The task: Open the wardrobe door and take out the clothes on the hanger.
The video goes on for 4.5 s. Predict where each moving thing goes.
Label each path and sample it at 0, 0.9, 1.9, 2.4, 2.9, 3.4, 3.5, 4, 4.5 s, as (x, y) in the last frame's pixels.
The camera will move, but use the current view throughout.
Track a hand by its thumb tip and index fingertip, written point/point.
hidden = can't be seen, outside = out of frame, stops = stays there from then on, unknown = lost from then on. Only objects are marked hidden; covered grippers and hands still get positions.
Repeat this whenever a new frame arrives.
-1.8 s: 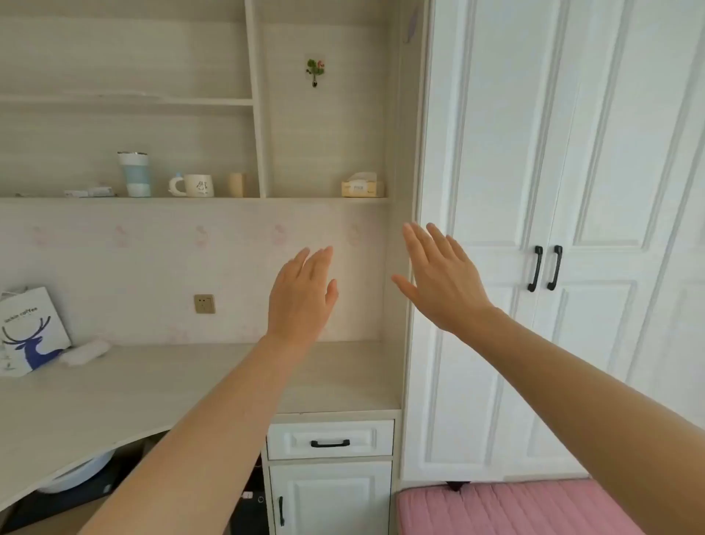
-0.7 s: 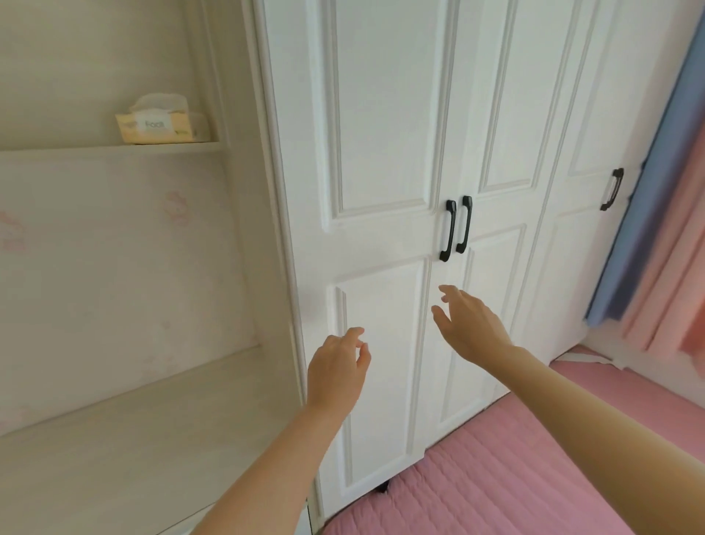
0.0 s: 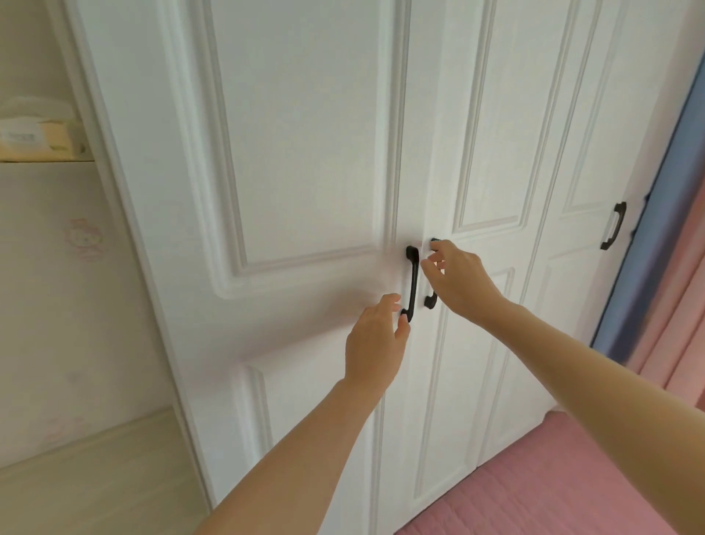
white wardrobe door with black handle: (297, 270) (292, 277) (321, 323) (275, 393) (221, 381) (222, 368) (217, 372) (157, 382) outside
left hand: (401, 316)/(399, 296) (419, 296)/(414, 284) (478, 466)/(480, 429) outside unknown
right hand: (426, 257)/(430, 244) (426, 215)/(426, 206) (554, 316)/(561, 298) unknown

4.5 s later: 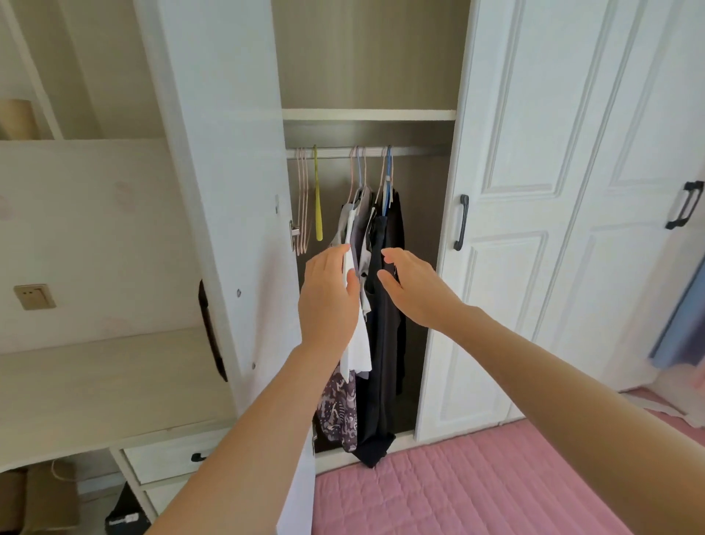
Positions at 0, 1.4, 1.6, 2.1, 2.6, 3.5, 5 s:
camouflage jacket on pink hanger: (339, 386) (352, 305) (361, 299) (362, 289) (360, 283) (389, 339) outside
white shirt on lavender hanger: (358, 320) (382, 296) (392, 295) (392, 283) (389, 279) (441, 353) outside
left hand: (352, 267)/(346, 243) (358, 219)/(353, 210) (361, 206)/(355, 201) (363, 188)/(361, 197) (356, 182)/(363, 183) (375, 222)/(377, 224) (436, 430)/(454, 426)
right hand: (379, 268)/(380, 250) (378, 229)/(381, 210) (379, 218)/(382, 208) (378, 201)/(376, 203) (375, 189)/(371, 194) (406, 231)/(400, 233) outside

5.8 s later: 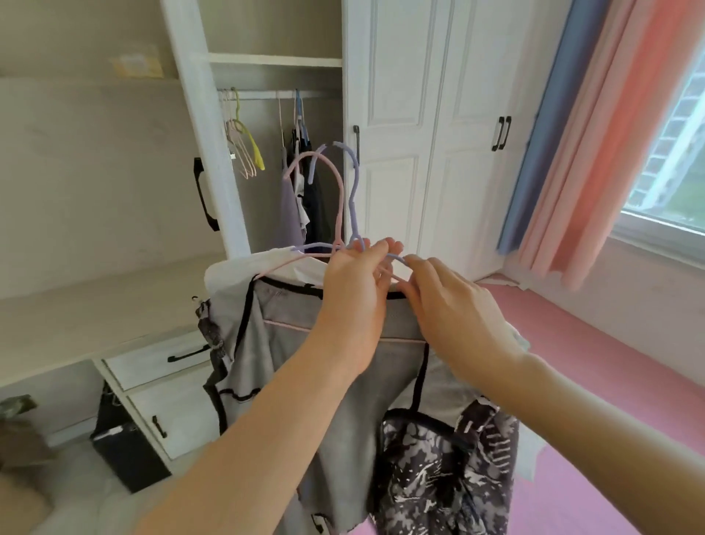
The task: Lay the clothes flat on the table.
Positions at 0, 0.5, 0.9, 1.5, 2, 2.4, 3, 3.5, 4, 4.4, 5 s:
camouflage jacket on pink hanger: (363, 414) (340, 501) outside outside outside outside outside outside outside outside outside
white shirt on lavender hanger: (248, 270) (123, 412) (112, 399) outside outside outside outside outside outside outside outside
left hand: (387, 247)/(397, 244) (291, 356)/(302, 330) outside unknown
right hand: (403, 279)/(409, 268) (351, 322)/(355, 329) (195, 362)/(212, 361) outside outside outside outside outside outside outside outside

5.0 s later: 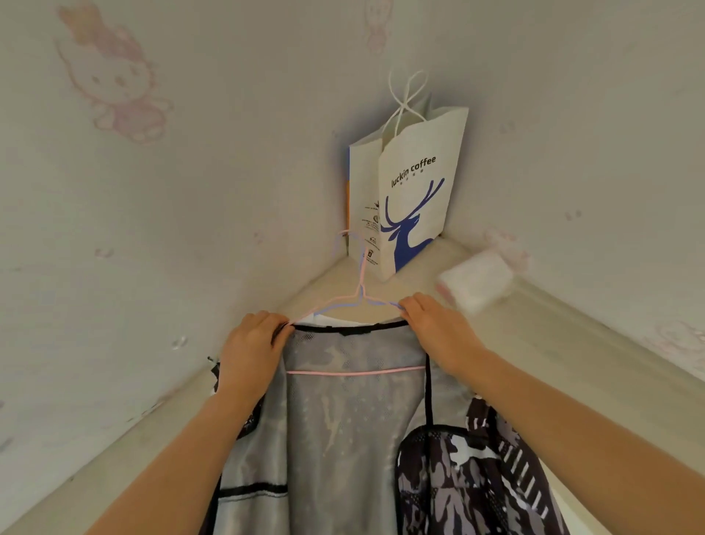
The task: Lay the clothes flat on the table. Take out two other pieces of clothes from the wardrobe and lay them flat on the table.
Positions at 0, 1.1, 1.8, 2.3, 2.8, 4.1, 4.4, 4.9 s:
camouflage jacket on pink hanger: (358, 441) (366, 429) (362, 473) outside outside hidden hidden hidden
white shirt on lavender hanger: (328, 321) (331, 305) (563, 481) (563, 481) (563, 481) hidden hidden hidden
left hand: (285, 330)/(284, 328) (301, 306)/(298, 306) (315, 382)/(311, 362) outside outside unknown
right hand: (405, 318)/(407, 314) (405, 299)/(401, 294) (420, 382)/(416, 347) outside outside unknown

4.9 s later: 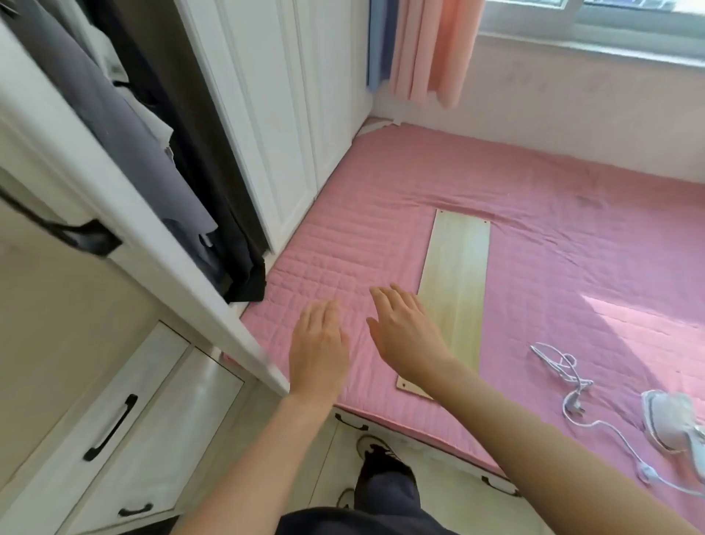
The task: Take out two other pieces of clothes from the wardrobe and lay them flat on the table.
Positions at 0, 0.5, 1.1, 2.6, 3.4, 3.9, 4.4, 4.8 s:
purple printed top on pink hanger: (116, 138) (116, 138) (116, 138) (110, 152) (124, 143) (186, 191) (259, 260) (316, 333)
light gray top with striped sleeves on pink hanger: (116, 72) (116, 72) (116, 72) (129, 100) (123, 59) (193, 100) (257, 171) (328, 225)
left hand: (337, 330)/(332, 305) (279, 227)/(266, 206) (131, 99)/(103, 83) outside outside outside (90, 32)/(107, 13) (171, 84)/(183, 75)
right hand: (372, 323)/(378, 294) (320, 211)/(314, 185) (187, 75)/(171, 48) outside outside outside (178, 6)/outside (292, 55)/(257, 45)

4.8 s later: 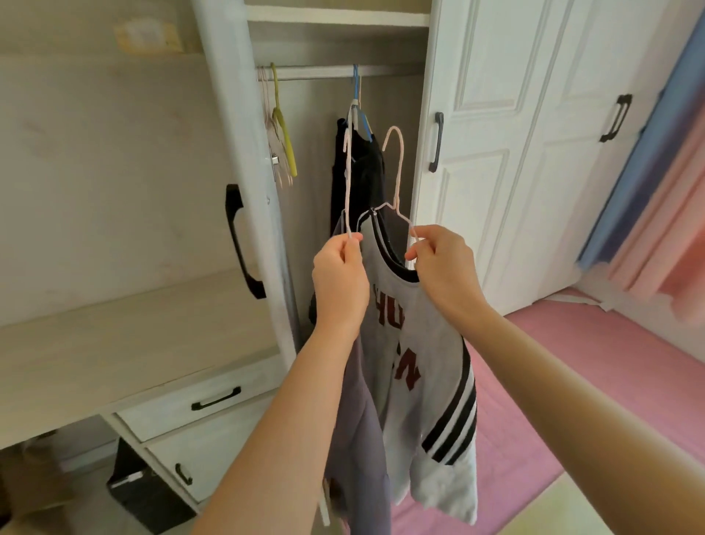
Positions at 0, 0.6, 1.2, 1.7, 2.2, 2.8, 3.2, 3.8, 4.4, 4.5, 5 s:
purple printed top on pink hanger: (358, 441) outside outside hidden hidden hidden hidden hidden hidden hidden hidden
light gray top with striped sleeves on pink hanger: (413, 359) outside outside hidden hidden hidden hidden outside outside outside outside
left hand: (347, 234)/(360, 230) (346, 439)/(382, 436) outside unknown
right hand: (429, 239)/(415, 226) (555, 445)/(515, 438) outside outside unknown

